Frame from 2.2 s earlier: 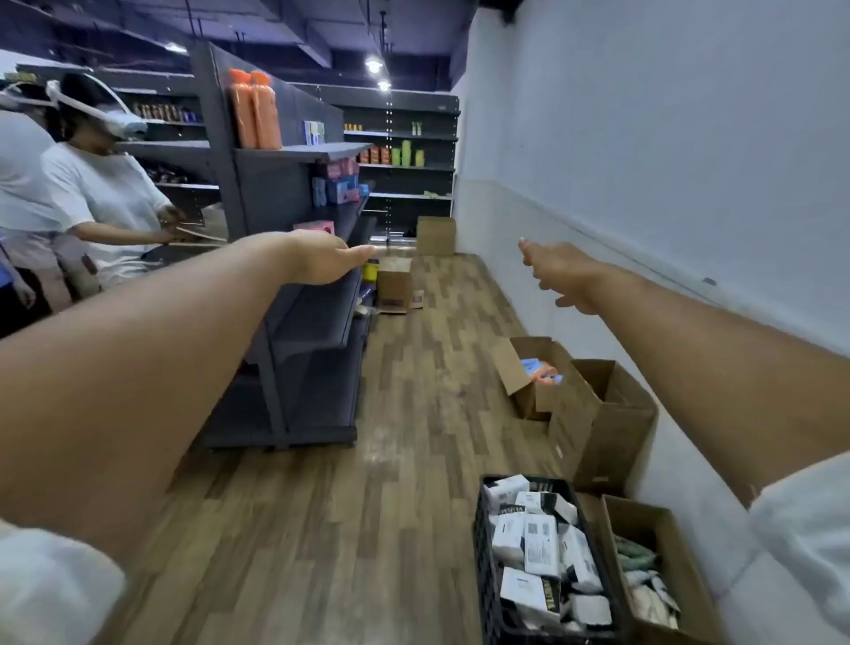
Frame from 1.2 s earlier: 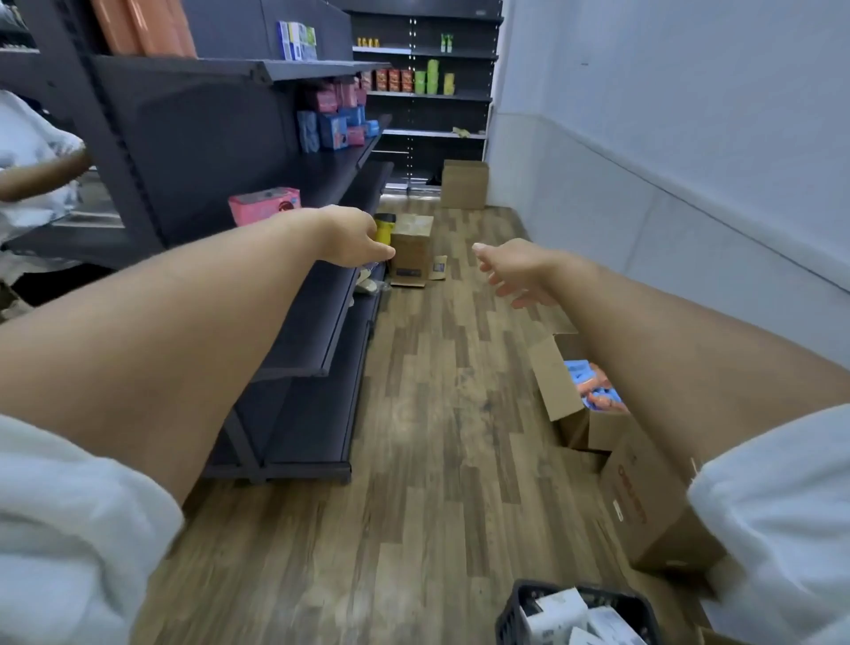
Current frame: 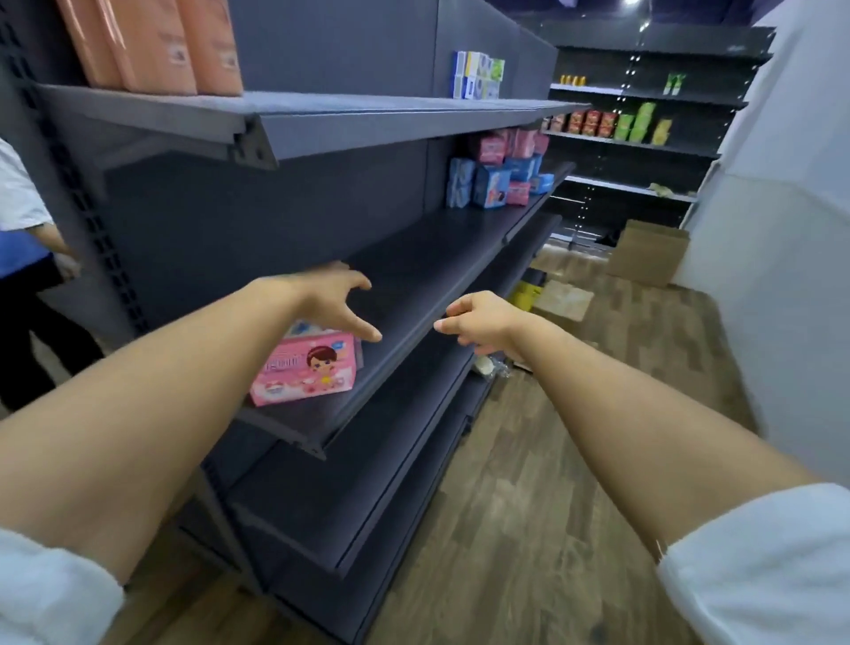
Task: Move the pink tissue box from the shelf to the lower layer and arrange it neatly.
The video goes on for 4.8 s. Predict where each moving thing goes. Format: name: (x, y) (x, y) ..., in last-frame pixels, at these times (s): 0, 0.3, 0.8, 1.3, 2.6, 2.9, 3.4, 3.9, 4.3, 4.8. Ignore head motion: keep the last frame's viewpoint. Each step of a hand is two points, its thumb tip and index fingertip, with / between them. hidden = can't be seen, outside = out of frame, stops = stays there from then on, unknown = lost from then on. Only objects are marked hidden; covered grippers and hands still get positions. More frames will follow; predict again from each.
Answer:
pink tissue pack with cartoon girl: (305, 367) (299, 355) (302, 351) (352, 318) (510, 214) (510, 204) (517, 197) (517, 200) (506, 208) (497, 211)
left hand: (379, 338)/(367, 282) (296, 375)/(297, 299) (292, 366)/(304, 304) (346, 304)/(358, 285) (515, 193)/(503, 200) (516, 181)/(505, 187) (524, 177)/(517, 181) (528, 179)/(514, 179) (516, 193)/(504, 188) (513, 194)/(498, 184)
right hand: (432, 322)/(442, 316) (360, 349)/(366, 308) (334, 357)/(336, 300) (382, 311)/(378, 279) (533, 205)/(529, 195) (531, 191)/(531, 185) (534, 184)/(536, 183) (534, 184)/(531, 176) (528, 186)/(518, 179) (522, 191)/(507, 185)

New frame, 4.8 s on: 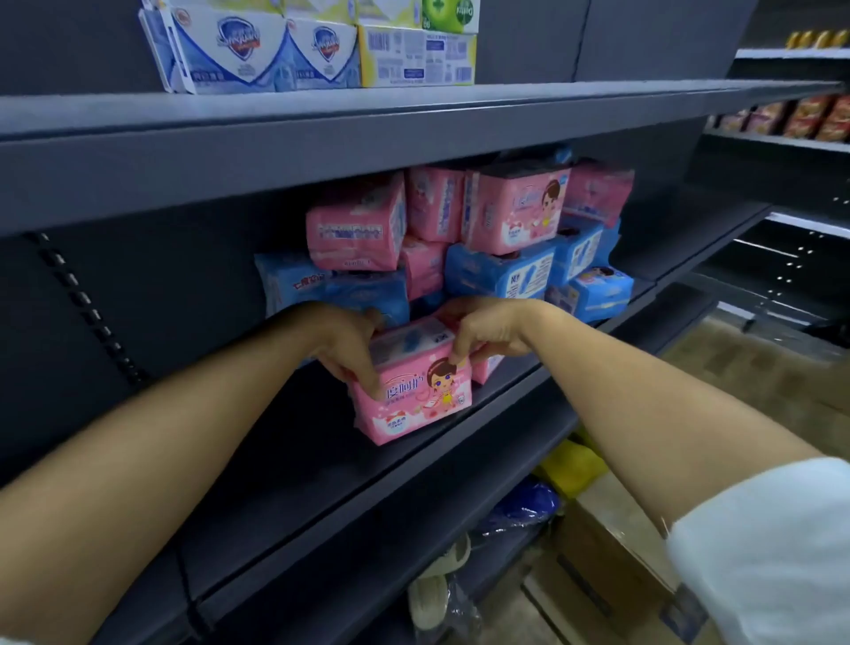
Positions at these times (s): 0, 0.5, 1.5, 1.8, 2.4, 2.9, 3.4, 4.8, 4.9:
pink tissue pack with cartoon girl: (356, 227) (356, 227) (369, 234) (364, 236) (357, 232) (296, 272) (56, 486) outside outside
left hand: (382, 395)/(387, 331) (409, 383)/(362, 316) (349, 187)/(335, 185) (359, 194)/(344, 199) (360, 239)/(321, 203) (298, 280)/(248, 232) (2, 531)/outside outside outside
right hand: (452, 365)/(435, 329) (445, 363)/(438, 341) (389, 179)/(390, 207) (385, 183)/(390, 199) (364, 196)/(369, 209) (303, 244)/(299, 260) (18, 373)/(66, 390) outside outside

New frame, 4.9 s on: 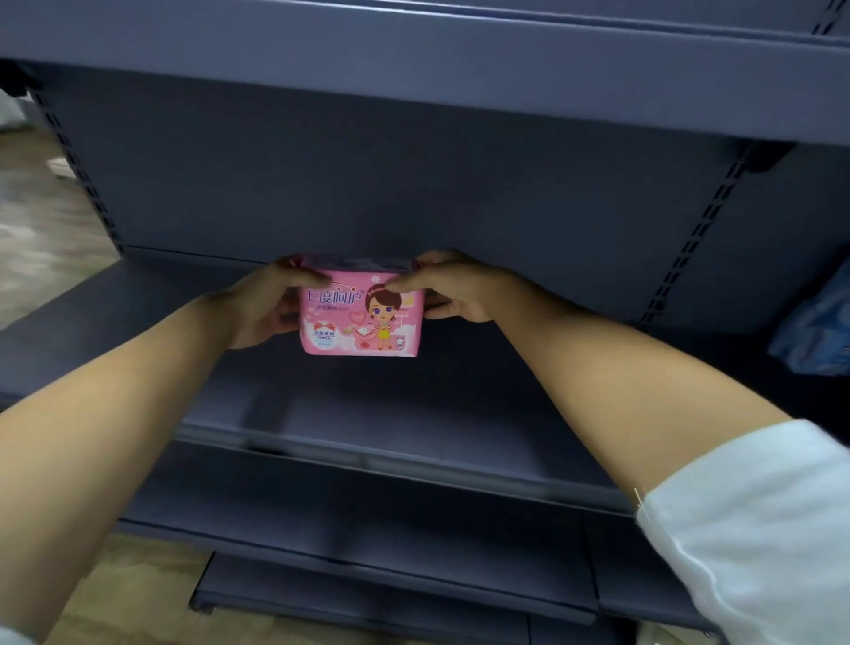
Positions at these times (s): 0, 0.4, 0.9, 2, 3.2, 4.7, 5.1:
pink tissue pack with cartoon girl: (360, 309) (306, 299) (263, 279) (157, 256) (181, 255) (185, 256) (173, 253)
left hand: (331, 287)/(340, 270) (265, 262)/(271, 264) (212, 239)/(220, 234) (88, 222)/(94, 223) (126, 229)/(142, 227) (135, 259)/(149, 211) (118, 252)/(128, 207)
right hand: (386, 292)/(395, 278) (311, 273)/(328, 277) (261, 252)/(282, 254) (150, 254)/(187, 230) (155, 238)/(188, 229) (174, 248)/(178, 222) (166, 247)/(171, 220)

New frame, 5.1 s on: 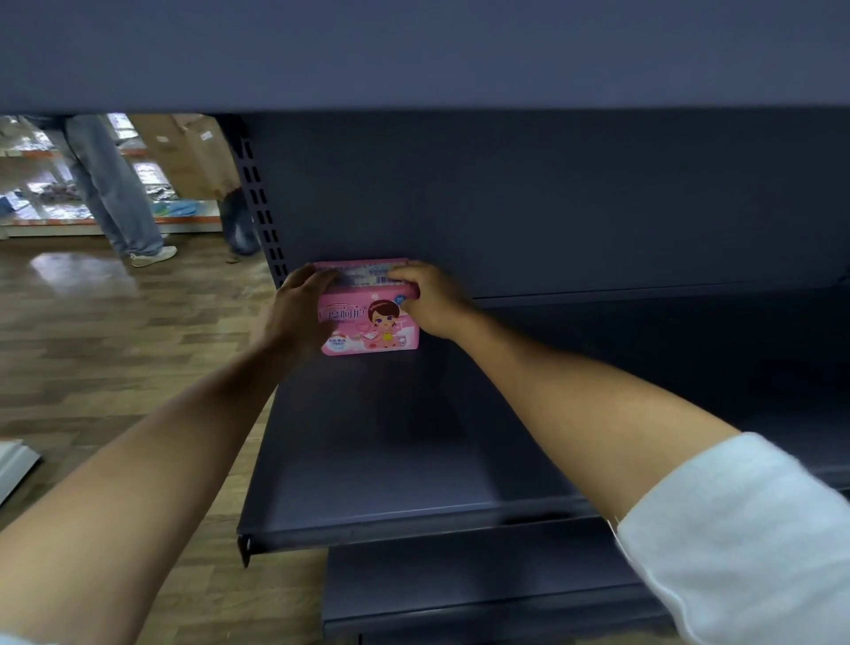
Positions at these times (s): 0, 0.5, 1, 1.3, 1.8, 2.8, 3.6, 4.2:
pink tissue pack with cartoon girl: (367, 307) (385, 306) (353, 306) stops
left hand: (334, 319)/(331, 264) (390, 303)/(367, 247) (549, 293)/(529, 233) (668, 299)/(649, 243) outside/(842, 272) outside outside outside
right hand: (403, 303)/(389, 270) (424, 295)/(423, 253) (587, 288)/(598, 250) (711, 293)/(712, 263) outside outside outside outside

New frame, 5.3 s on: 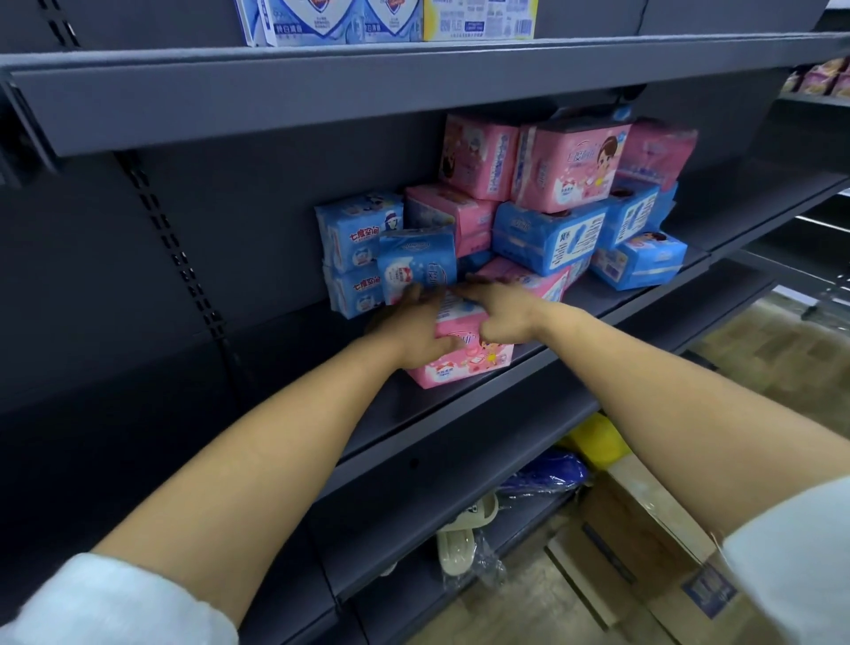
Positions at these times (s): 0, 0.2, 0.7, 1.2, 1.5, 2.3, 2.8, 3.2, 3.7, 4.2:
pink tissue pack with cartoon girl: (461, 344) (459, 346) (390, 358) (209, 412) (64, 485) outside outside outside outside outside
left hand: (463, 340)/(442, 280) (454, 337)/(439, 281) (380, 349)/(371, 298) (190, 400)/(173, 340) (31, 476)/(18, 409) outside outside outside outside outside
right hand: (482, 328)/(450, 284) (470, 339)/(449, 286) (402, 345)/(384, 310) (218, 385)/(186, 342) (74, 450)/(32, 412) outside outside outside outside outside

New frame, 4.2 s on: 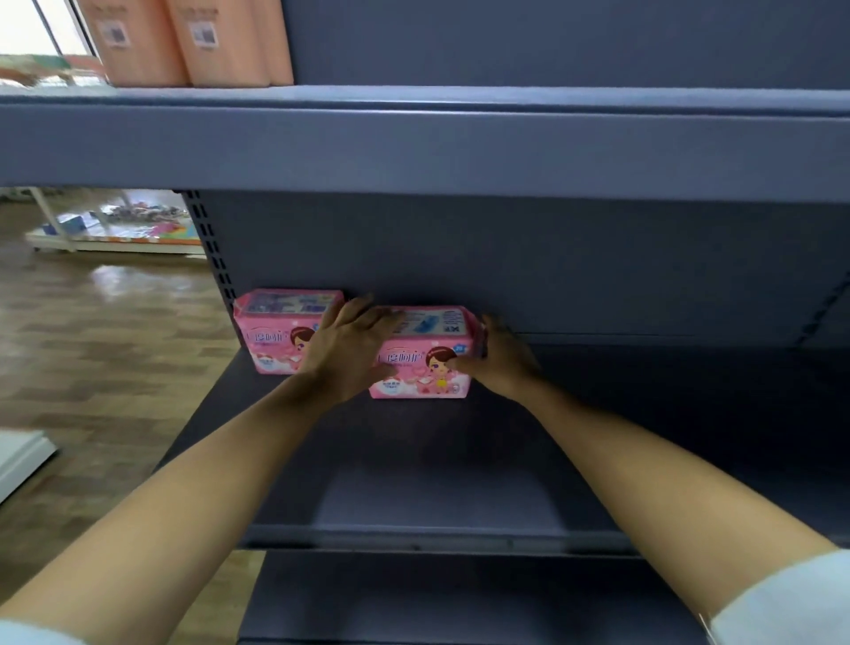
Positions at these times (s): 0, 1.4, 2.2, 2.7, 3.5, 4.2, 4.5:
pink tissue pack with cartoon girl: (424, 352) (401, 333) (400, 332) (396, 332) (407, 334) (413, 346) (424, 367)
left hand: (395, 362)/(399, 301) (326, 336)/(320, 291) (270, 349)/(251, 284) (282, 347)/(272, 292) (381, 350)/(381, 310) (390, 350)/(352, 311) (393, 363)/(386, 364)
right hand: (442, 362)/(465, 327) (428, 342)/(443, 312) (423, 349)/(445, 302) (407, 327)/(432, 274) (422, 358)/(436, 328) (462, 310)/(456, 346) (457, 316)/(454, 356)

